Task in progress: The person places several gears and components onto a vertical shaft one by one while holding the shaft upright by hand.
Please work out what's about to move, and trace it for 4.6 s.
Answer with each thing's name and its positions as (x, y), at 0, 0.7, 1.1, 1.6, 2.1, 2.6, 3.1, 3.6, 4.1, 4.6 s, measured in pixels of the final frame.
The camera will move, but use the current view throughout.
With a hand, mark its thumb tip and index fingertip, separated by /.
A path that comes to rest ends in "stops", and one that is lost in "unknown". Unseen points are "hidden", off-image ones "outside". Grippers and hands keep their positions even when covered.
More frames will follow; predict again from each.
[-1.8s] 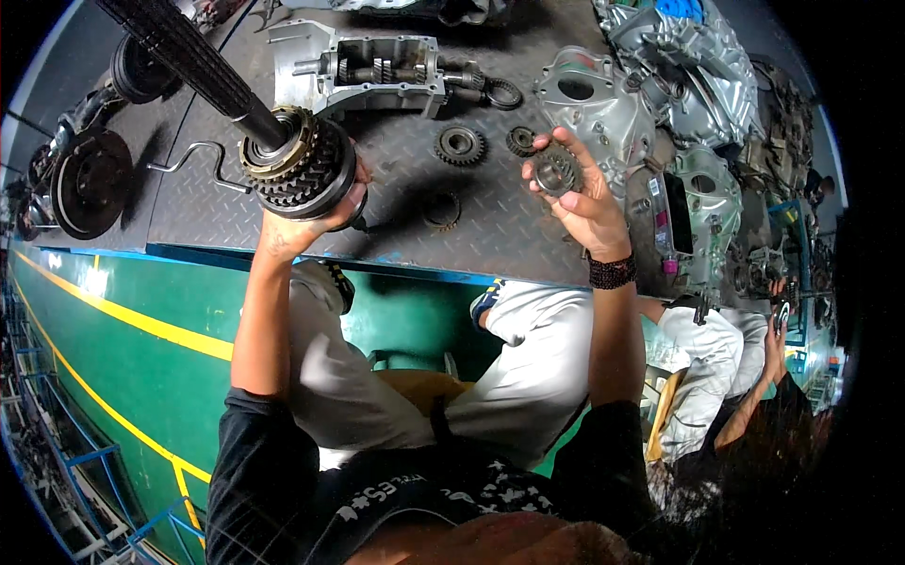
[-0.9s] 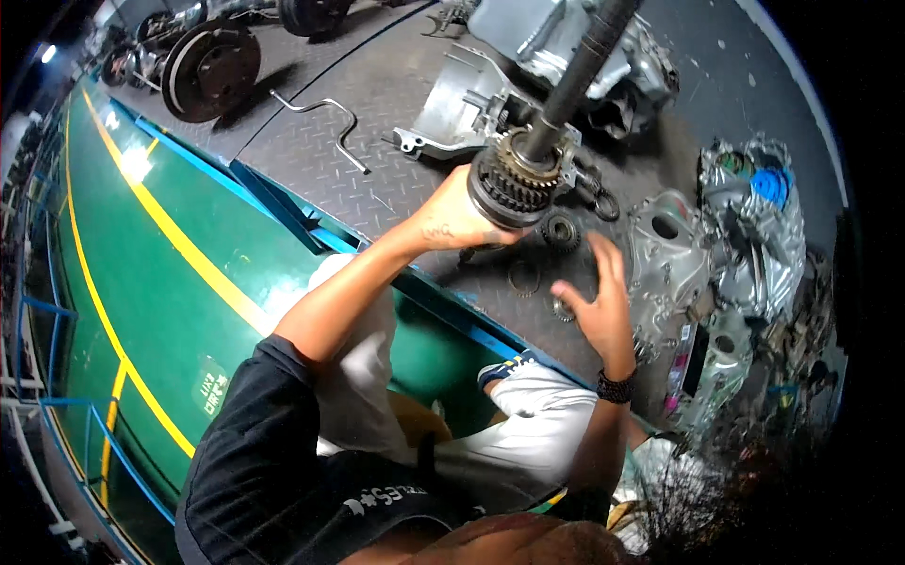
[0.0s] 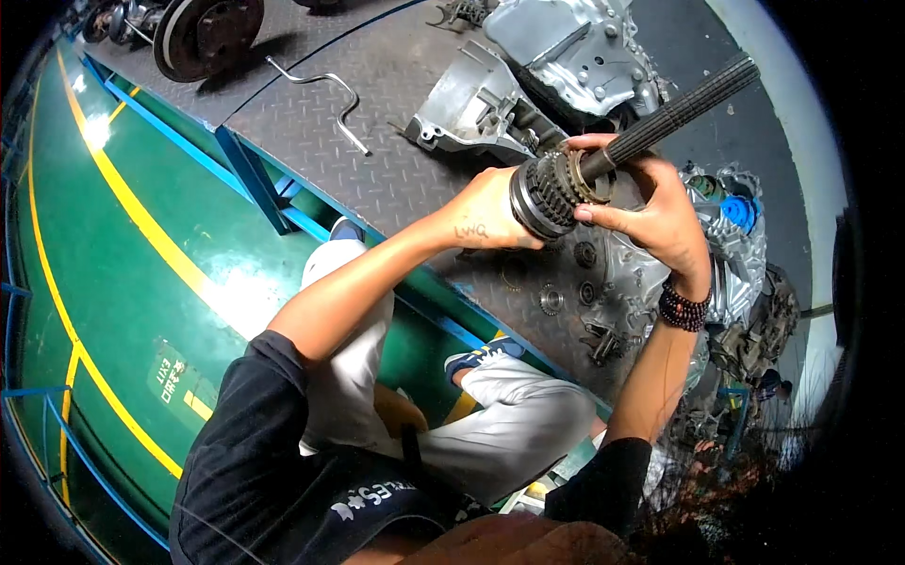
splined transmission shaft assembly: (563, 184) (568, 195) (567, 199) (565, 198) (565, 199) (570, 195) (571, 186) (541, 172) (516, 167) (491, 172)
brass synchronizer ring: (584, 175) (585, 186) (611, 178) (606, 176) (601, 178) (590, 184) (653, 120) (598, 226) (567, 273) hidden
large helical gear: (557, 189) (563, 196) (587, 187) (583, 185) (578, 188) (567, 198) (564, 190) (537, 176) (514, 173) (487, 182)
left hand: (538, 246)/(545, 195) (539, 253)/(548, 201) (542, 256)/(551, 204) (544, 254)/(553, 200) (541, 254)/(550, 202) (543, 250)/(549, 198) (539, 248)/(549, 194) (522, 235)/(533, 193) (518, 242)/(524, 200) (503, 242)/(511, 215)
right hand: (582, 213)/(576, 143) (585, 228)/(579, 157) (603, 216)/(600, 143) (602, 216)/(602, 130) (593, 217)/(603, 127) (584, 222)/(588, 124) (657, 149)/(650, 85) unknown

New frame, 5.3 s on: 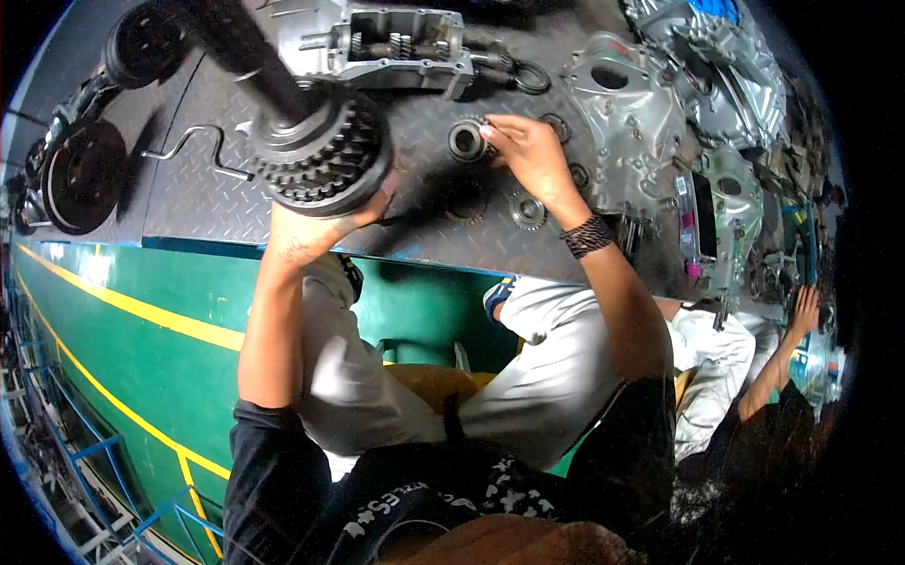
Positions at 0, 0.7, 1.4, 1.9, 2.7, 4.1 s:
splined transmission shaft assembly: (308, 130) (286, 141) (345, 111) (359, 106) (341, 108) (306, 114)
large helical gear: (314, 144) (292, 148) (346, 123) (360, 118) (343, 120) (310, 125)
left hand: (381, 187)/(373, 154) (380, 188)/(372, 150) (404, 188)/(381, 126) (409, 181)/(389, 123) (401, 181)/(376, 121) (380, 170)/(373, 130)
right hand: (483, 131)/(480, 123) (549, 210)/(540, 180) (522, 230)/(511, 190) (525, 226)/(515, 187) (521, 232)/(515, 190) (576, 181)/(570, 154)

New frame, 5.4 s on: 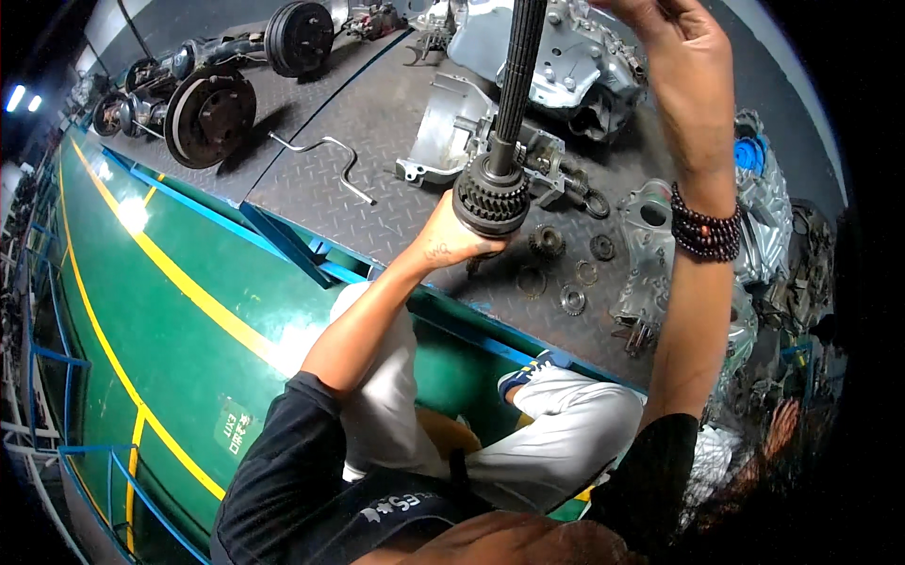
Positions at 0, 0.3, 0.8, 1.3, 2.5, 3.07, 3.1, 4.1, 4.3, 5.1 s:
splined transmission shaft assembly: (496, 184) (514, 190) (527, 207) (522, 200) (512, 195) (504, 185) (507, 184) (504, 189) (492, 189) (488, 189)
small silver gear: (573, 299) (573, 299) (573, 299) (573, 299) hidden hidden hidden (648, 213) (629, 239) (574, 301)
ball bearing: hidden hidden outside outside (509, 173) (510, 162) (513, 162) (515, 170) (502, 168) (499, 166)
large helical gear: (493, 191) (509, 199) (521, 213) (516, 207) (509, 201) (501, 192) (503, 190) (501, 199) (490, 198) (487, 196)
left hand: (506, 249)/(508, 200) (516, 251)/(516, 204) (524, 265)/(530, 206) (519, 259)/(524, 211) (521, 256)/(516, 179) (514, 247)/(514, 207) (515, 245)/(515, 205) (515, 248)/(516, 209) (501, 248)/(504, 211) (507, 248)/(505, 214)

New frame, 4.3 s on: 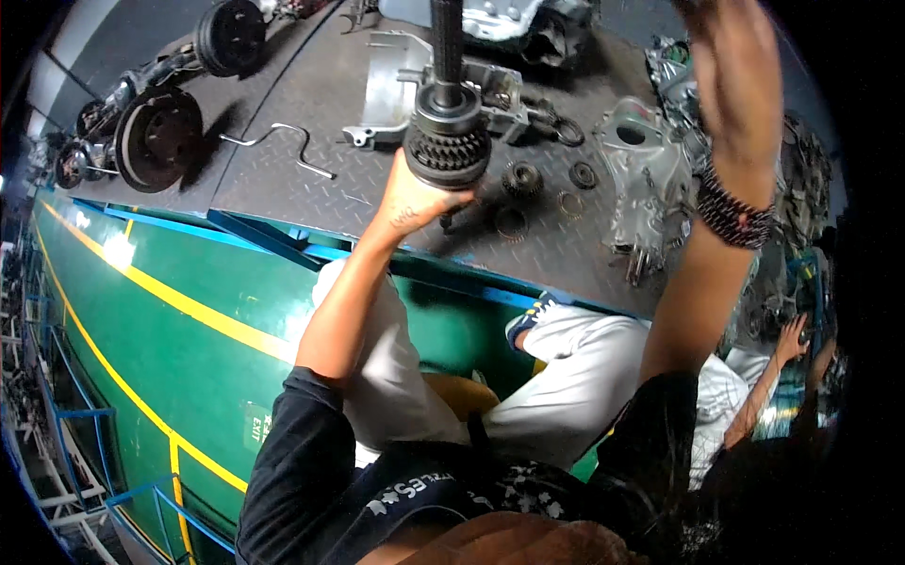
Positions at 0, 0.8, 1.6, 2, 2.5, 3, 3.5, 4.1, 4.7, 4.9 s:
splined transmission shaft assembly: (447, 133) (443, 134) (462, 137) (449, 132) (448, 132) (453, 132) (468, 131) stops
small silver gear: (607, 159) (561, 235) stops
ball bearing: (447, 107) (443, 106) (446, 103) (526, 159) (560, 187) (552, 203) stops
dark splined hub: (583, 175) (583, 175) (583, 175) (583, 175) (583, 175) (578, 164) outside hidden hidden outside
large helical gear: (447, 143) (442, 142) (459, 146) (450, 142) (448, 141) (452, 140) (465, 141) stops
left hand: (469, 193)/(465, 153) (476, 191)/(466, 156) (486, 193)/(473, 137) (476, 197)/(471, 158) (483, 191)/(473, 155) (484, 191)/(475, 154) (489, 191)/(475, 141) (483, 192)/(473, 148) (490, 189)/(481, 150) (493, 191)/(483, 145)
right hand: outside (561, 183)/(569, 161) (445, 134)/(443, 78) unknown

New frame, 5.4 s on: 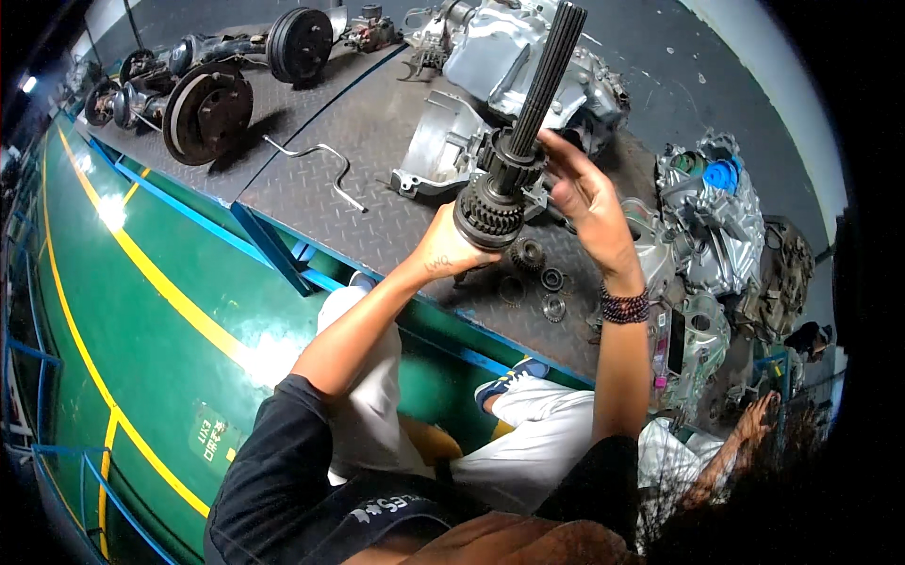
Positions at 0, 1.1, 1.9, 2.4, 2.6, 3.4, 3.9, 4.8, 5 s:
splined transmission shaft assembly: (496, 196) (497, 200) (504, 206) (514, 211) (507, 209) (496, 200) (409, 112) (427, 173) (424, 184)
dark splined hub: (515, 158) (516, 157) outside (623, 25) (624, 25) (514, 157) (517, 164) (621, 166) (638, 168)
large helical gear: (492, 206) (491, 210) (498, 215) (507, 218) (501, 216) (489, 209) (464, 197) (428, 181) (425, 191)
left hand: (504, 249)/(499, 213) (503, 250)/(498, 205) (508, 261)/(507, 207) (512, 264)/(513, 213) (507, 261)/(507, 210) (501, 254)/(496, 208) (488, 235)/(482, 205) (448, 211)/(447, 206) (455, 223)/(450, 204)
right hand: (549, 184)/(534, 124) (512, 194)/(523, 126) unknown

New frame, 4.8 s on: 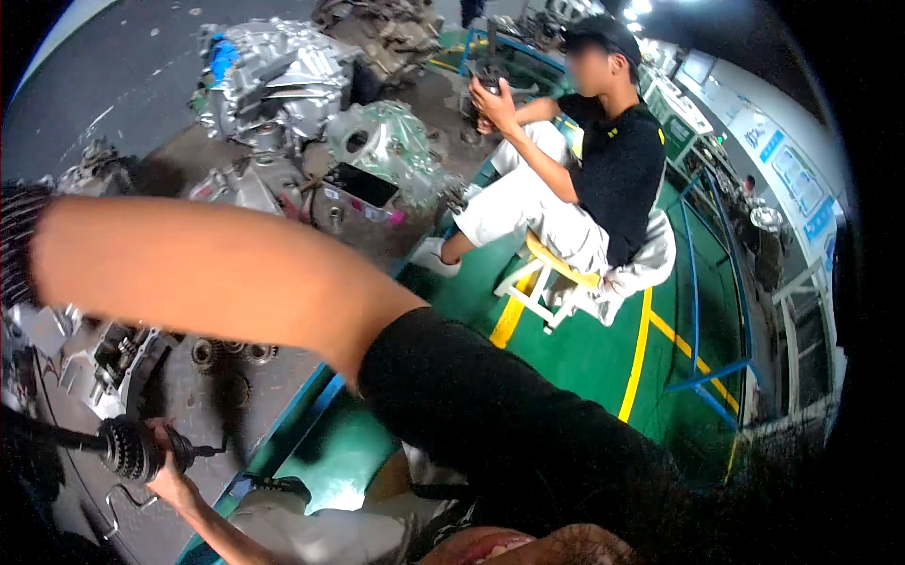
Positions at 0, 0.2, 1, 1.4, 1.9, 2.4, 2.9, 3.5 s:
splined transmission shaft assembly: (120, 446) (128, 456) (138, 451) (143, 428) (120, 470) (124, 449) (122, 441) (134, 403)
dark splined hub: (63, 348) (65, 314) (232, 300) (232, 306) (240, 294) (238, 297) (236, 303) hidden
large helical gear: (127, 448) (135, 456) (146, 453) (148, 433) (124, 470) (131, 451) (129, 444) (116, 425)
left hand: (154, 435)/(151, 431) (163, 437)/(148, 433) (193, 443)/(168, 430) (193, 440)/(151, 422) (164, 443)/(145, 434) (174, 439)/(154, 430) (180, 433)/(149, 425) (174, 413)/(130, 396)

